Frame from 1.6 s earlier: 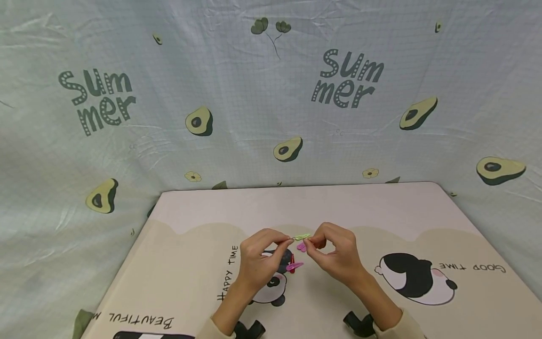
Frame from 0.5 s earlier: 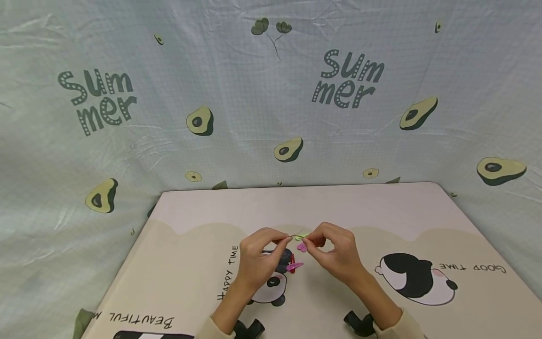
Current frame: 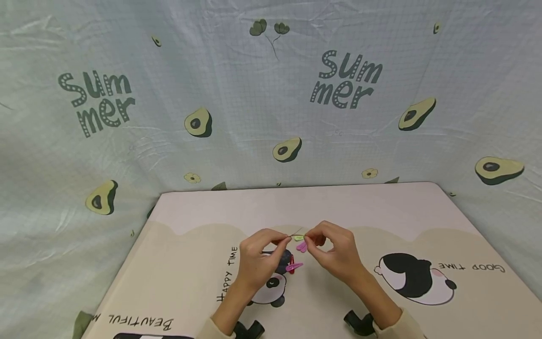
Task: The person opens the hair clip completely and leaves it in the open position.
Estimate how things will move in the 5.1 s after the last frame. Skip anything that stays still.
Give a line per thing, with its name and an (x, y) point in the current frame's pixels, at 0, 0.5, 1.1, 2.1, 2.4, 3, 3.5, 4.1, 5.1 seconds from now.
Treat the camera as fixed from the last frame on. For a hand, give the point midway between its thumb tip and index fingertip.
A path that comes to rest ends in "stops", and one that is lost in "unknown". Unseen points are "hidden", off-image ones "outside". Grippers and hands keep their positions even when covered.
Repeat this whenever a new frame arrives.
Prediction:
red snap hair clip: (297, 234) (302, 230) (329, 221) (348, 233) stops
left hand: (286, 238) (292, 236) (318, 225) (337, 233) (336, 233) (336, 234) (335, 230) (298, 214) (283, 254)
right hand: (302, 240) (308, 233) (335, 226) (351, 236) (352, 237) (352, 237) (352, 234) (338, 228) (299, 256)

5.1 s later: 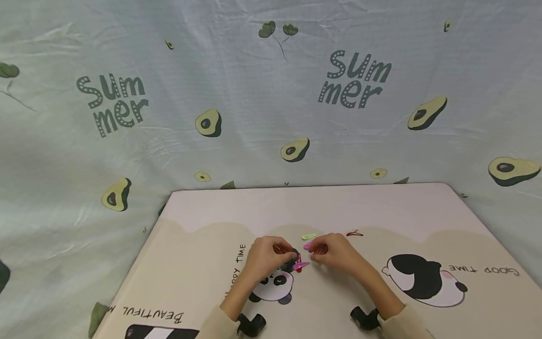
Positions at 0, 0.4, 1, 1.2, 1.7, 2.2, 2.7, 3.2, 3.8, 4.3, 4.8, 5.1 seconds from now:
pink snap hair clip: (301, 266) (301, 264) (301, 266) (301, 266) (301, 266) (301, 268) (301, 265) (301, 255) (302, 250) (302, 250) (300, 244) (300, 243)
left hand: (291, 253) (292, 262) (293, 267) (293, 268) (294, 267) (292, 270) (293, 268) (293, 257) (292, 248) (293, 250) (290, 245) (289, 243)
right hand: (307, 255) (306, 261) (305, 264) (304, 266) (305, 266) (304, 267) (305, 264) (306, 255) (306, 251) (306, 250) (305, 245) (305, 243)

